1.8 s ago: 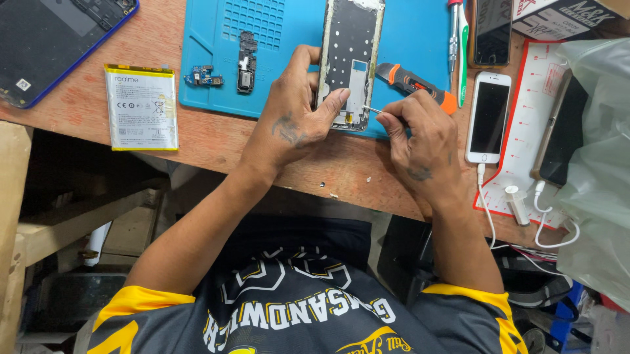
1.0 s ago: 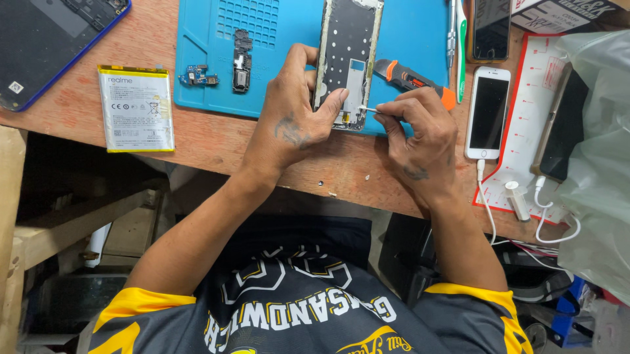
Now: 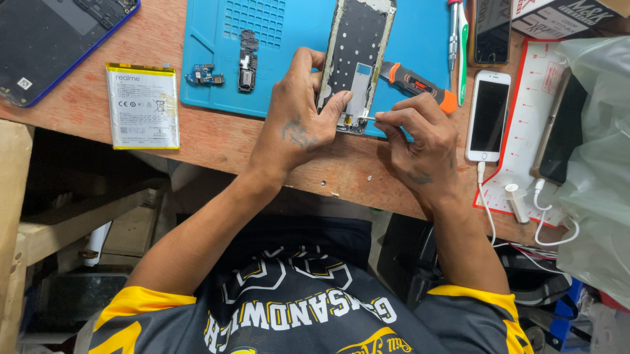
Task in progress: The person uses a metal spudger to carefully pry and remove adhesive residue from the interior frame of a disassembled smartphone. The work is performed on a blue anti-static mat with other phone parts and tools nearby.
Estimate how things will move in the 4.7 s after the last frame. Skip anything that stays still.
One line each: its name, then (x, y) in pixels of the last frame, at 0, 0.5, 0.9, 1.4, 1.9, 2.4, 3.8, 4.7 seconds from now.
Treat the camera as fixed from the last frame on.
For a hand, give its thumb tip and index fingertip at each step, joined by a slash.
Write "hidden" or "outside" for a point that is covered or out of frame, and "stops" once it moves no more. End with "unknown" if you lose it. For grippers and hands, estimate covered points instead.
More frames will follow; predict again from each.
disassembled smartphone frame: (356, 63) (343, 47) (348, 50) (352, 49) (347, 47) (345, 51) (349, 57) (346, 65)
thin metal spudger: (380, 120) (411, 118) (408, 146) (402, 154) (417, 131) (393, 108) (449, 257) (411, 214)
left hand: (349, 91)/(334, 67) (345, 75)/(331, 55) (348, 81)/(332, 59) stops
right hand: (377, 119)/(379, 114) (403, 114)/(398, 104) (394, 139)/(390, 136) (388, 154)/(383, 140) (404, 121)/(405, 119) (392, 116)/(387, 90) (447, 263)/(439, 225) (409, 201)/(398, 168)

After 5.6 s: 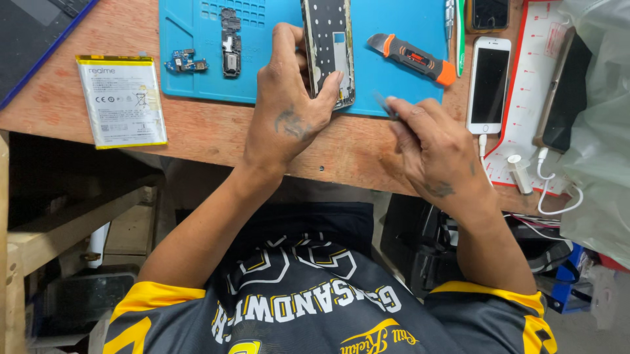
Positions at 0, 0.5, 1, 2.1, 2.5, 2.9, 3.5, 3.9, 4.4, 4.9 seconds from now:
disassembled smartphone frame: (328, 41) (315, 38) (312, 36) (312, 43) (313, 40) (310, 32) (311, 33) (310, 33) (311, 32) (305, 35)
thin metal spudger: (394, 114) (388, 124) (374, 113) (378, 107) (380, 104) (377, 103) (386, 85) (385, 87) (381, 88) (364, 108)
left hand: (343, 67)/(318, 45) (339, 66)/(333, 65) (335, 65)/(326, 36) (332, 69)/(331, 54) (330, 66)/(325, 33) (326, 68)/(313, 30) (324, 68)/(315, 28) stops
right hand: (391, 127)/(389, 100) (382, 124)/(375, 99) (369, 122)/(362, 90) (366, 103)/(361, 76) (372, 110)/(368, 88) (369, 107)/(370, 92) (384, 93)/(375, 70) (397, 98)/(371, 79) (393, 98)/(364, 81) (359, 111)/(350, 85)

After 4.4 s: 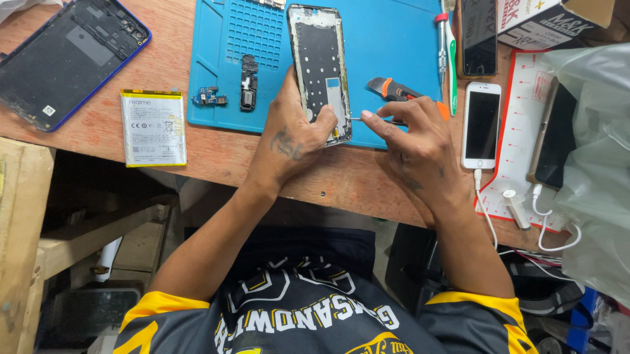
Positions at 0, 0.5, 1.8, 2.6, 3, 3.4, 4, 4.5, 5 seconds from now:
disassembled smartphone frame: (320, 75) (315, 77) (318, 75) (314, 72) (318, 74) (324, 80) (330, 79) stops
thin metal spudger: (379, 121) (364, 137) (378, 139) (377, 125) (377, 130) (366, 132) (365, 119) stops
right hand: (390, 130)/(363, 114) (361, 140)/(352, 117) (362, 135)/(356, 116) (372, 128)/(369, 117) (352, 129)/(358, 108) (357, 124)/(353, 115) (360, 116)/(362, 116) (357, 120)/(361, 119) (363, 117)/(368, 123)

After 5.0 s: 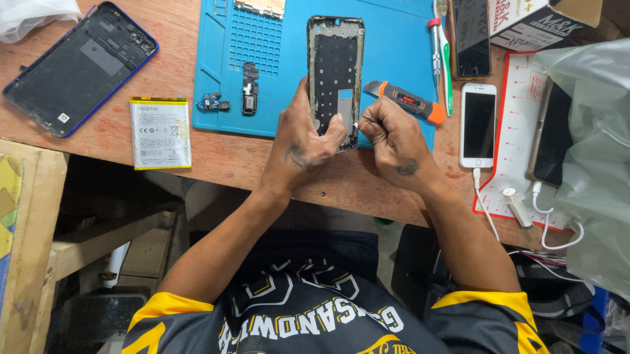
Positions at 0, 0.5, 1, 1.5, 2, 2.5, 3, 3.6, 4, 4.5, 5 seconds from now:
disassembled smartphone frame: (335, 84) (327, 80) (332, 88) (340, 87) (347, 94) (342, 89) (338, 90) (346, 90) (349, 91) (346, 86) (318, 66)
thin metal spudger: (369, 122) (384, 124) (365, 132) (367, 123) (377, 128) (380, 121) (372, 130) (371, 125) (372, 124) (371, 126) (391, 180)
left hand: (338, 119)/(334, 85) (333, 114)/(328, 83) (336, 119)/(333, 87) (339, 123)/(336, 87) (345, 127)/(342, 90) (345, 121)/(339, 84) (342, 121)/(337, 82) (344, 124)/(342, 86) (345, 126)/(344, 91) (346, 122)/(344, 90) (325, 97)/(320, 68)
right hand: (364, 122)/(369, 127) (368, 124)/(368, 117) (359, 123)/(360, 119) (371, 126)/(367, 124) (370, 130)/(372, 135) (368, 126)/(373, 122) (363, 130)/(359, 119) (368, 123)/(368, 124) (369, 127)/(371, 129) (371, 127)/(375, 134) (380, 183)/(383, 187)

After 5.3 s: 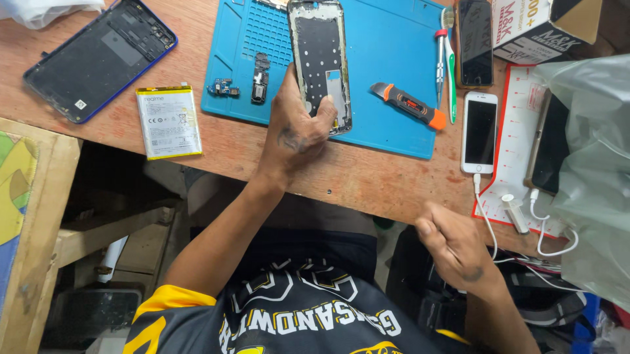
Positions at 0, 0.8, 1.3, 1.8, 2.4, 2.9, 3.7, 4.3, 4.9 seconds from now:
disassembled smartphone frame: (321, 68) (320, 75) (331, 80) (333, 80) (343, 86) (342, 87) (345, 94) (344, 94) (344, 88)
thin metal spudger: (394, 178) (400, 177) (376, 118) (365, 118) (366, 123) (366, 129) (365, 130) (375, 137) (368, 127)
left hand: (326, 101)/(322, 72) (328, 104)/(323, 79) (335, 106)/(334, 86) (336, 109)/(333, 94) (338, 112)/(345, 91) (336, 112)/(340, 99) (335, 119)/(341, 102) (334, 118)/(341, 104) (338, 114)/(338, 102)
right hand: (422, 222)/(432, 235) (402, 180)/(407, 159) (388, 136)/(363, 112) (376, 123)/(370, 117) (378, 124)/(370, 118) (377, 139)/(370, 125) (369, 136)/(367, 127) (366, 147)/(364, 130) (366, 136)/(366, 120)

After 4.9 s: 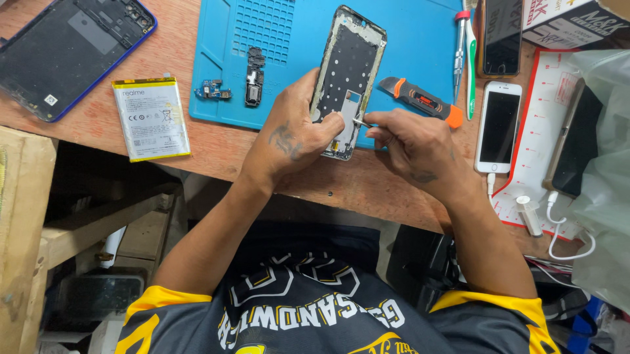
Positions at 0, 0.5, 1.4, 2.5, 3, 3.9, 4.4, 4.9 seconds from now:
disassembled smartphone frame: (348, 84) (350, 84) (349, 84) (343, 76) (352, 75) (359, 81) (362, 92) (373, 91)
thin metal spudger: (374, 126) (372, 123) (373, 121) (386, 136) (438, 218) (455, 235) (433, 180) (430, 183)
left hand: (340, 115)/(340, 98) (342, 117)/(340, 98) (340, 116)/(341, 101) (338, 103)/(334, 89) (348, 102)/(345, 90) (359, 104)/(349, 55) (350, 115)/(335, 66) (415, 169)/(437, 152)
right hand: (371, 136)/(371, 119) (373, 128)/(369, 121) (370, 125)/(370, 118) (383, 144)/(370, 133) (436, 220)/(422, 206) (464, 219)/(449, 208) (434, 178)/(416, 172) (434, 182)/(414, 162)

